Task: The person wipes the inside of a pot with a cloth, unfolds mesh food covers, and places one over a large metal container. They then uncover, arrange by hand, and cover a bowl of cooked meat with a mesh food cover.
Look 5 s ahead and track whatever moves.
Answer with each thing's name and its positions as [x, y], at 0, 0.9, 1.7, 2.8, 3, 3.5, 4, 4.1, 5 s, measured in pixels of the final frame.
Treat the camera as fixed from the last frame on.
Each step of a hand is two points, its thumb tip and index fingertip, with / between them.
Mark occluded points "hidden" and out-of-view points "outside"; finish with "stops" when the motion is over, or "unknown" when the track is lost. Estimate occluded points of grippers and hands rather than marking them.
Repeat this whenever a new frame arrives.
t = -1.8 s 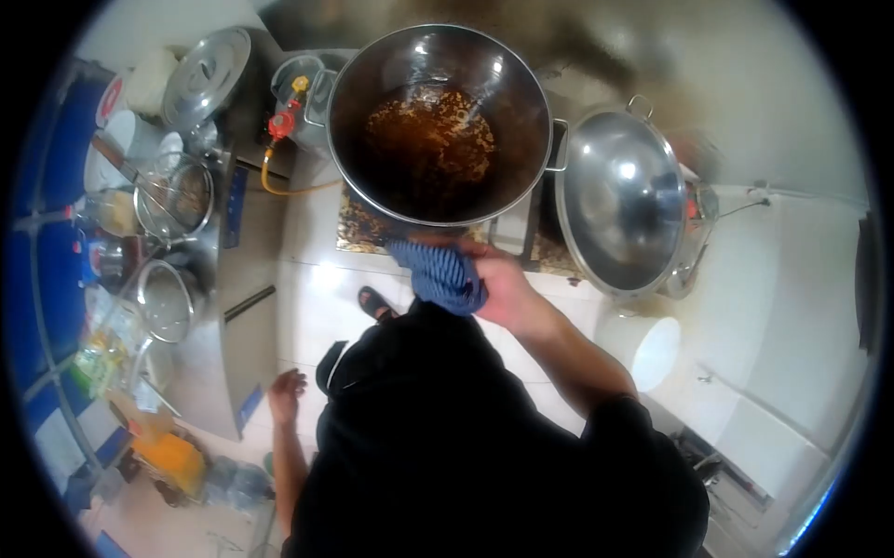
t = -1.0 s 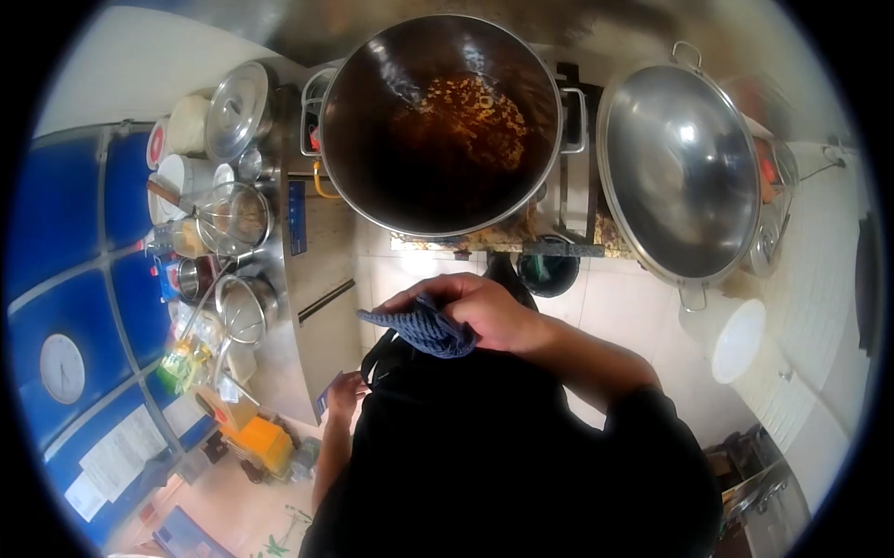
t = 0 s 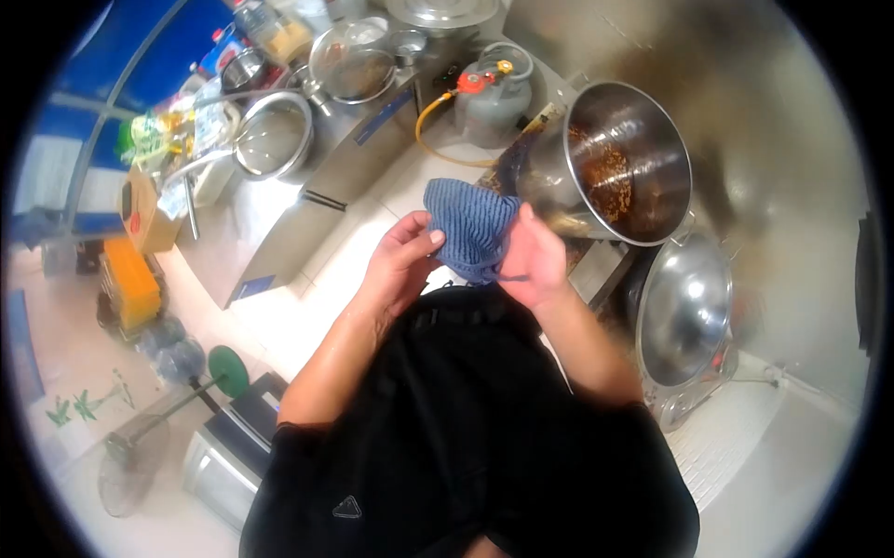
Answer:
blue striped cloth: [469, 226] [262, 335] [148, 338] [109, 264] [112, 238] [109, 164] [109, 102] [115, 93] [116, 52]
left hand: [434, 231]/[444, 219] [237, 371]/[238, 367] [180, 430]/[184, 427] [120, 354]/[122, 353] [103, 335]/[105, 335] [100, 259]/[101, 260] [89, 140]/[91, 140] [90, 119]/[93, 119] [108, 56]/[109, 57]
right hand: [524, 203]/[473, 198] [221, 329]/[222, 333] [120, 350]/[125, 352] [94, 265]/[97, 263] [98, 236]/[101, 234] [98, 162]/[102, 160] [103, 99]/[105, 99] [110, 89]/[112, 88] [130, 51]/[132, 50]

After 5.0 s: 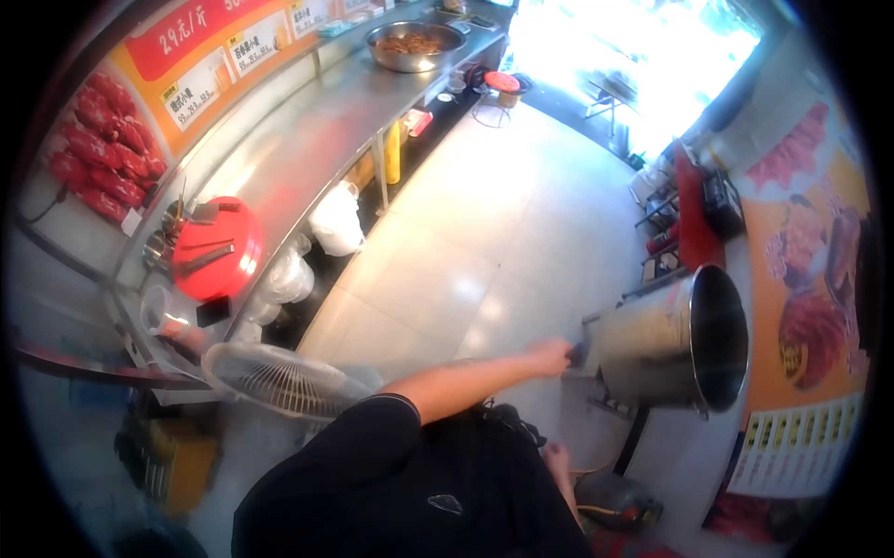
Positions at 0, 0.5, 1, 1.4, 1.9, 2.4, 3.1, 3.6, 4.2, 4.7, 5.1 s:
blue striped cloth: [577, 354] [416, 238] [398, 125] [391, 90] stops
white mesh food cover: hidden hidden hidden hidden hidden [413, 104] [381, 116] [422, 120] [497, 91] [506, 62] [517, 62]
left hand: [569, 364]/[563, 356] [425, 218]/[419, 221] [404, 104]/[401, 104] [389, 88]/[391, 93] [432, 154]/[434, 157] [432, 130]/[427, 129] [387, 133]/[381, 134] [418, 121]/[412, 124] [481, 83]/[480, 83] [486, 54]/[489, 52] [542, 53]/[539, 50]
right hand: [548, 442]/[549, 442] [577, 330]/[574, 333] [572, 188]/[570, 193] [563, 178]/[564, 185] [531, 130]/[531, 136] [514, 157]/[517, 156] [515, 161]/[515, 161] [513, 168]/[514, 168] [527, 77]/[526, 72] [548, 44]/[547, 49] [540, 33]/[540, 38]

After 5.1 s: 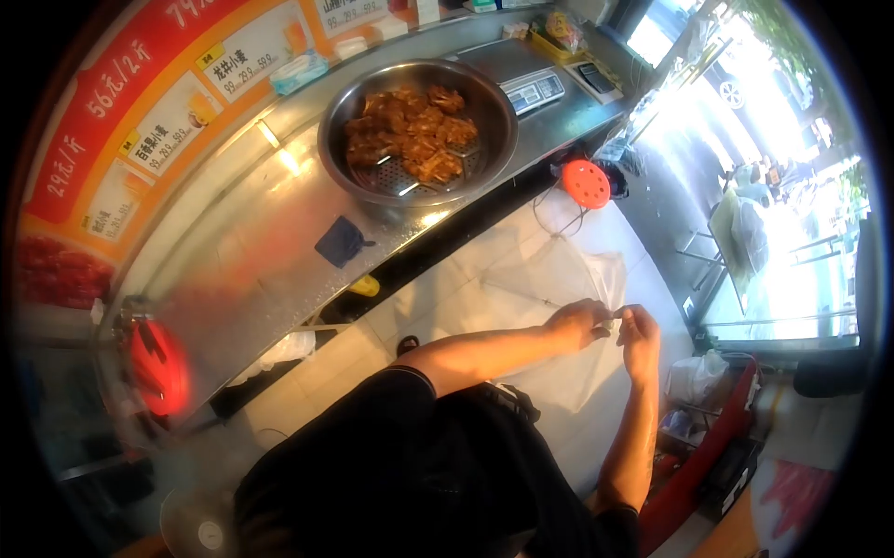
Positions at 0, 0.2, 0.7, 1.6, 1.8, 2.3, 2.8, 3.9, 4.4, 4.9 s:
white mesh food cover: [552, 307] [578, 340] [583, 163] [424, 125] [426, 144] [426, 144] [426, 144] [426, 144] [426, 144] hidden
white mesh food cover: [406, 227] [406, 227] [406, 227] [406, 227] [406, 227] [406, 227] [432, 232] [584, 429] [588, 553] outside
left hand: [603, 335]/[609, 315] [614, 338]/[617, 327] [601, 129]/[590, 111] [425, 63]/[409, 61] [420, 116]/[415, 108] [414, 261]/[405, 260] [422, 262]/[425, 264] [545, 416]/[537, 419] [562, 503]/[555, 497] outside
right hand: [627, 309]/[618, 319] [663, 314]/[649, 319] [656, 378]/[652, 355] [539, 395]/[541, 394] [518, 377]/[518, 378] [469, 394]/[481, 394] [477, 397]/[487, 394] [481, 471]/[479, 471] outside/[461, 553] outside

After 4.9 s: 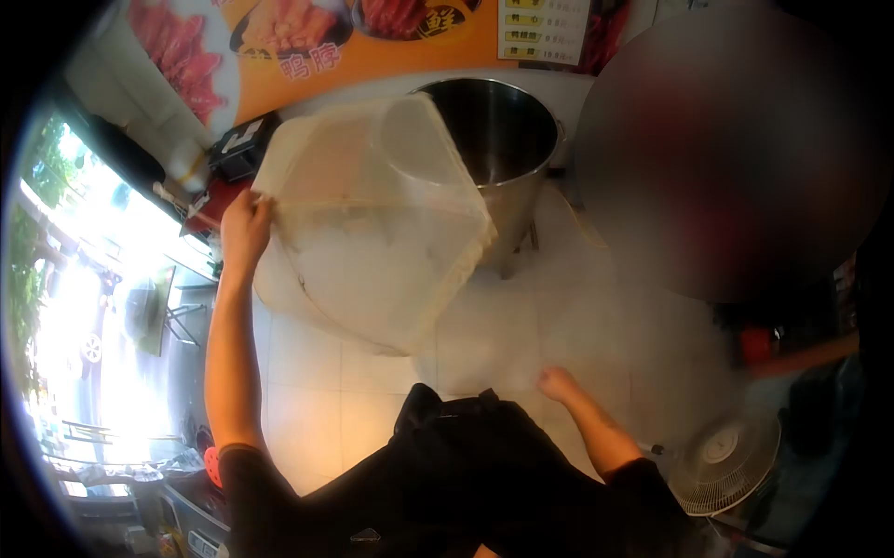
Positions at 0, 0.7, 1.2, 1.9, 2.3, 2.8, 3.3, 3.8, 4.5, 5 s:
white mesh food cover: [370, 223] [454, 100] [468, 116] [449, 113] [441, 107] [449, 112] [457, 114] [446, 95] [441, 95] [462, 123]
left hand: [270, 197]/[266, 202] [451, 37]/[441, 39] [464, 61]/[456, 64] [458, 64]/[450, 62] [442, 69]/[437, 58] [398, 57]/[408, 53] [465, 63]/[464, 60] [454, 61]/[449, 51] [427, 109]/[426, 89] [479, 82]/[472, 67]
right hand: [537, 381]/[542, 379] [542, 419]/[539, 421] [550, 371]/[548, 371] [549, 366]/[554, 371] [550, 383]/[557, 384] [556, 354]/[555, 356] [543, 369]/[542, 372] [540, 370]/[541, 378] [545, 358]/[547, 360] [537, 375]/[535, 377]

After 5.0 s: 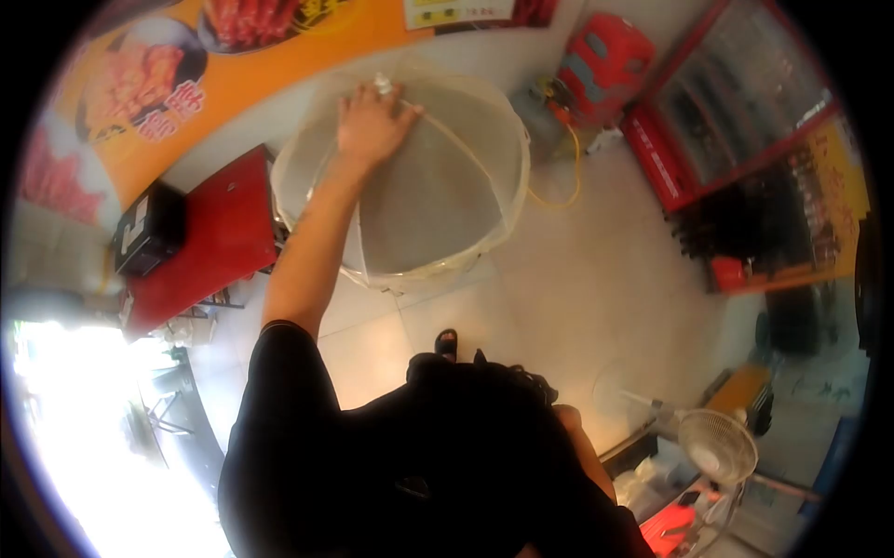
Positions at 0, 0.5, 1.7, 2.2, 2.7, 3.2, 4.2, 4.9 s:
white mesh food cover: [402, 174] [425, 179] hidden [364, 170] [364, 170] [364, 170] hidden hidden
left hand: [420, 112]/[399, 84] [399, 106]/[388, 90] [591, 314]/[582, 313] [650, 370]/[646, 364] [560, 460]/[563, 453] [446, 530]/[450, 528] [261, 544]/[266, 544] [195, 549]/[197, 549]
right hand: [549, 410]/[547, 409] [546, 430]/[548, 423] [597, 434]/[589, 434] [520, 424]/[519, 416] [412, 383]/[415, 377] [342, 400]/[349, 396] [163, 446]/[166, 444] [104, 444]/[102, 436]

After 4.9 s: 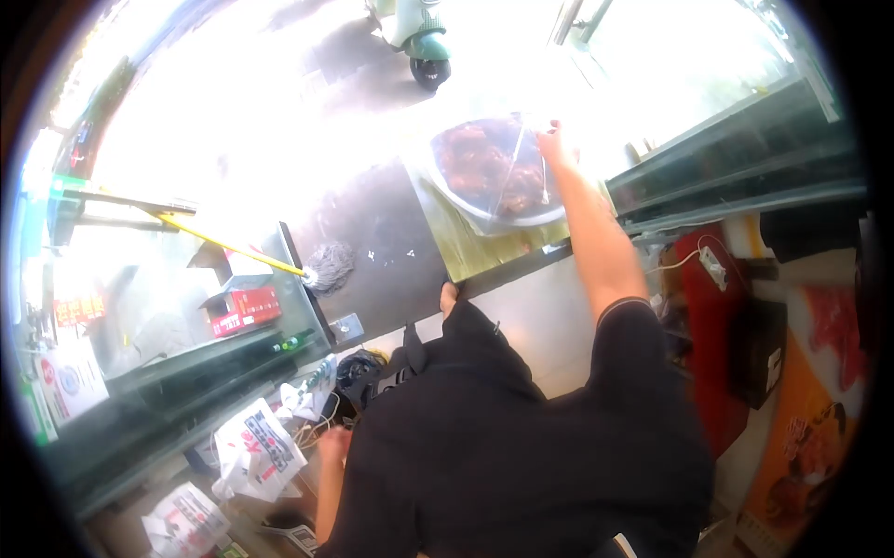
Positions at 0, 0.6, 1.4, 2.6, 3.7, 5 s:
white lace-edged mesh food cover: [496, 167] [498, 157] [654, 180] [616, 178] [614, 253] [573, 221]
piece of braised meat: hidden hidden [491, 108] [491, 108] [499, 99] [504, 90]
left hand: [339, 426]/[344, 428] [299, 297]/[302, 303] [311, 211]/[312, 217] [314, 201]/[314, 206] [498, 113]/[499, 100] [324, 171]/[313, 174]
right hand: [538, 133]/[554, 126] [529, 85]/[542, 86] [705, 163]/[701, 164] [684, 147]/[680, 149] [688, 274]/[685, 274] [658, 214]/[654, 215]

